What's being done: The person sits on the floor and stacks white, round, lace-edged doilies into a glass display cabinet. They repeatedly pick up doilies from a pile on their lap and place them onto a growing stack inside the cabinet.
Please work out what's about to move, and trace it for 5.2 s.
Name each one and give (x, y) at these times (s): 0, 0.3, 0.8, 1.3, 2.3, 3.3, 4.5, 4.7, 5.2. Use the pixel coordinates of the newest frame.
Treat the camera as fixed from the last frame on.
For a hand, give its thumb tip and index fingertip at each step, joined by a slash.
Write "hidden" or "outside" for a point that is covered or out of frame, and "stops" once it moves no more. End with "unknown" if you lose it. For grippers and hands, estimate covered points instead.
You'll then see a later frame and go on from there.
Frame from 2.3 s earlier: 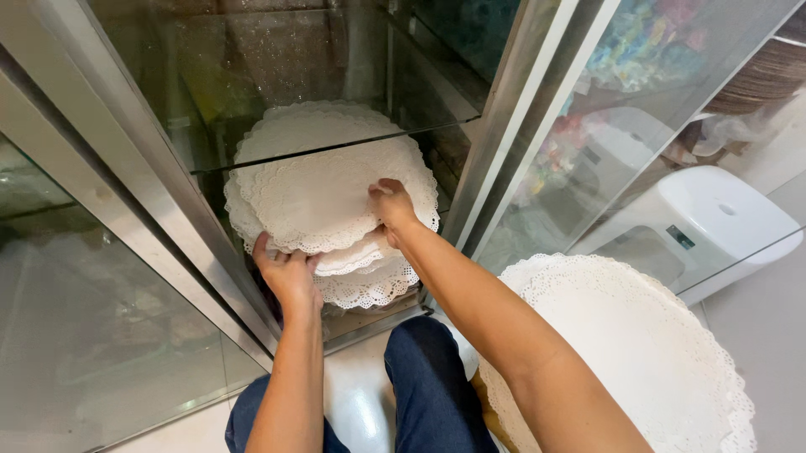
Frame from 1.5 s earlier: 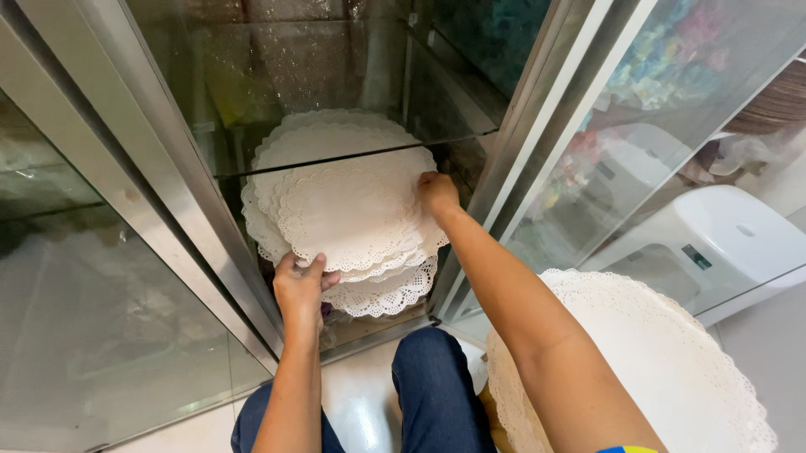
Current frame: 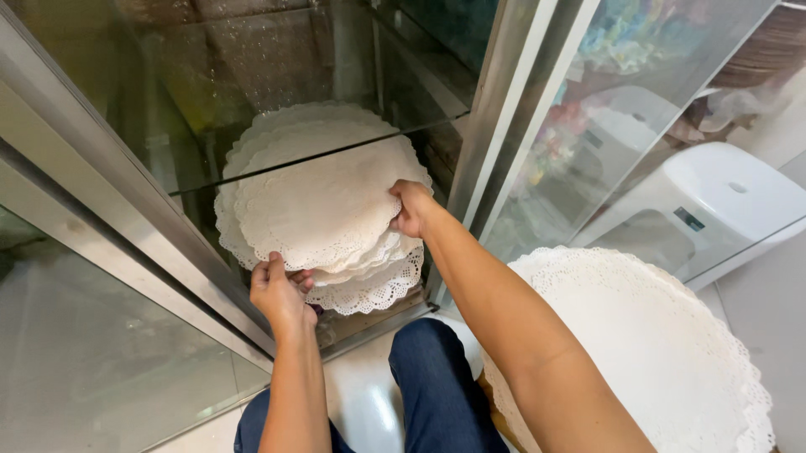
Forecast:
bunch of small white lace doilies: (317, 205) (330, 210) (336, 195) (332, 219) (340, 230) (373, 228) (652, 378) (648, 382) (627, 373)
left hand: (273, 254)/(277, 265) (286, 253)/(290, 260) (290, 279)/(288, 273) (272, 249)/(271, 252) (301, 268)/(270, 268) (332, 272)/(305, 275) (566, 360)/(539, 310) (558, 357)/(511, 297) (546, 353)/(489, 290)
right hand: (393, 190)/(386, 195) (401, 198)/(390, 206) (360, 218)/(366, 219) (382, 228)/(396, 216) (418, 232)/(421, 247) (435, 208)/(449, 200) (761, 392)/(770, 367) (748, 389)/(757, 364) (788, 325)/(753, 306)

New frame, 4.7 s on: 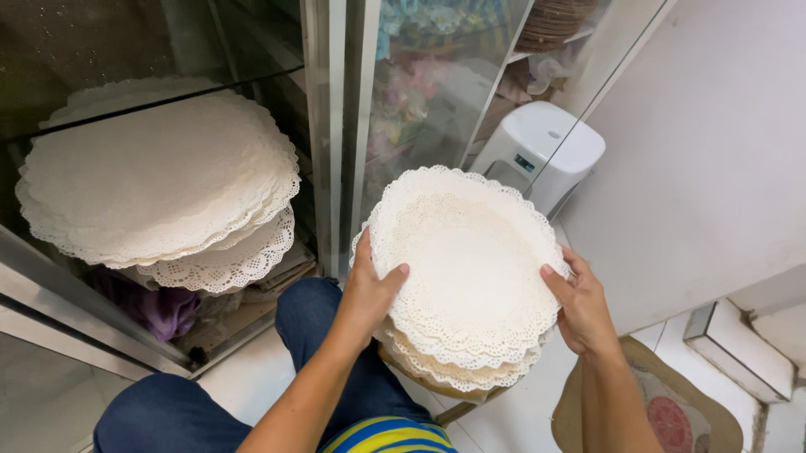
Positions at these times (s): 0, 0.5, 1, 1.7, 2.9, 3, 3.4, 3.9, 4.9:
left hand: (404, 267)/(366, 229) (388, 261)/(339, 221) (419, 300)/(377, 248) (322, 261)/(296, 226) (180, 237)/(172, 234) (179, 236)/(171, 233) (176, 252)/(158, 247) (167, 257)/(145, 246) (177, 260)/(147, 256)
right hand: (544, 265)/(553, 249) (563, 213)/(546, 207) (560, 203)/(519, 203) (473, 150)/(458, 146) (218, 175)/(224, 188) (209, 177)/(214, 190) (207, 188)/(212, 196) (216, 174)/(220, 179) (231, 210)/(232, 216)

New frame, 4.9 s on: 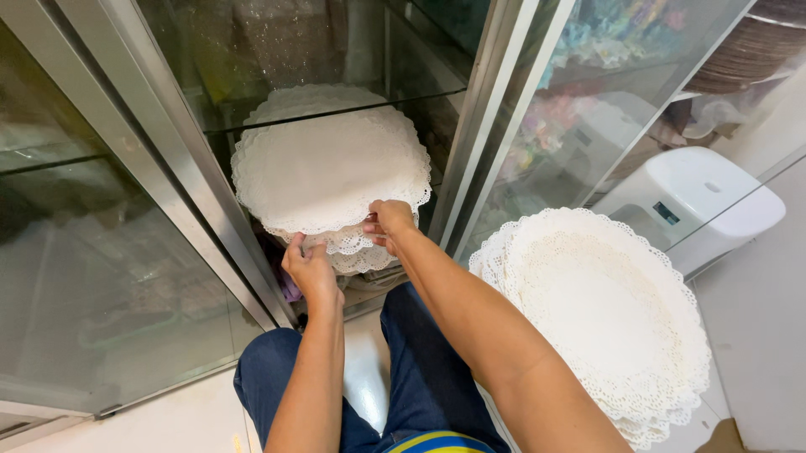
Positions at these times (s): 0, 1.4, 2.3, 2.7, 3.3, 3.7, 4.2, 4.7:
bunch of large white lace doilies: (330, 170) (333, 154) (333, 160) (334, 160) (332, 169) (325, 171) (326, 178) (380, 190)
left hand: (322, 243)/(301, 234) (311, 195)/(269, 198) (320, 210)/(285, 213) (303, 217)/(275, 235) (290, 201)/(269, 204) (297, 197)/(272, 200) (294, 216)/(279, 213) (349, 247)/(336, 229)
right hand: (371, 208)/(370, 213) (408, 190)/(404, 200) (397, 178)/(394, 203) (383, 188)/(391, 194) (401, 171)/(410, 182) (386, 154)/(389, 172) (390, 163)/(397, 162) (460, 184)/(457, 177)

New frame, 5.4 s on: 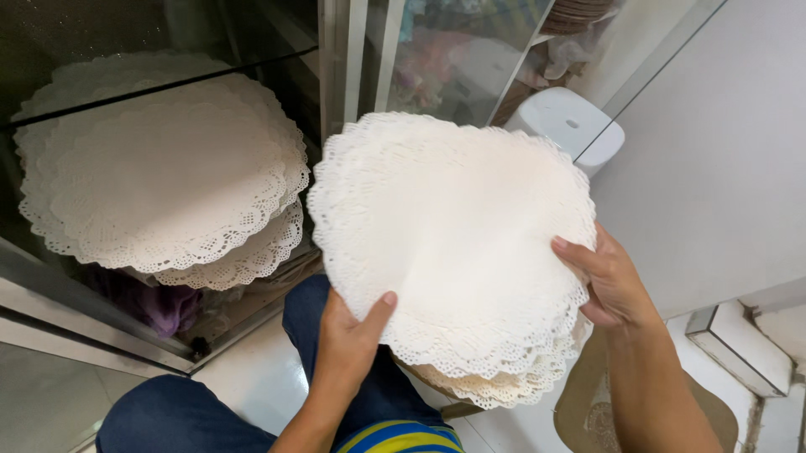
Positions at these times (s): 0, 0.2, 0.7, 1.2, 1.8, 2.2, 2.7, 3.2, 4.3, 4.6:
bunch of large white lace doilies: (453, 242) (483, 259) (477, 272) (486, 275) (495, 278) (497, 265) stops
left hand: (389, 296)/(368, 261) (421, 304)/(396, 261) (373, 265)/(327, 224) (408, 232)/(382, 209) (429, 253)/(397, 221) (390, 246)/(356, 208) (242, 250)/(213, 245) (209, 263)/(171, 258) (169, 237)/(143, 227) (170, 237)/(145, 228)
right hand: (554, 242)/(547, 208) (573, 267)/(572, 232) (595, 256)/(584, 244) (630, 243)/(571, 222) (626, 245)/(567, 220) (628, 227)/(586, 211) (362, 108)/(350, 110) (255, 141)/(292, 143) (253, 145)/(279, 158) (235, 154)/(267, 159)

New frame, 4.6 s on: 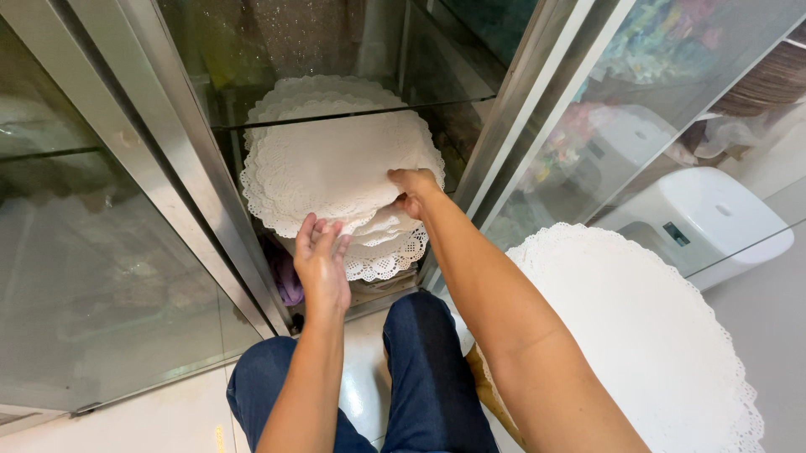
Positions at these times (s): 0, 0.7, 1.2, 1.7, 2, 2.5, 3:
bunch of large white lace doilies: (343, 170) (339, 177) (334, 173) (333, 188) (334, 190) stops
left hand: (330, 228)/(311, 215) (290, 204)/(253, 214) (275, 226)/(257, 235) (313, 235)/(286, 221) (283, 214)/(248, 224) (302, 202)/(274, 205) (275, 212)/(272, 215)
right hand: (388, 171)/(407, 180) (405, 186)/(406, 190) (410, 173)/(413, 177) (406, 135)/(403, 164) (429, 148)/(432, 171) (442, 149)/(430, 171) (440, 142)/(428, 169)

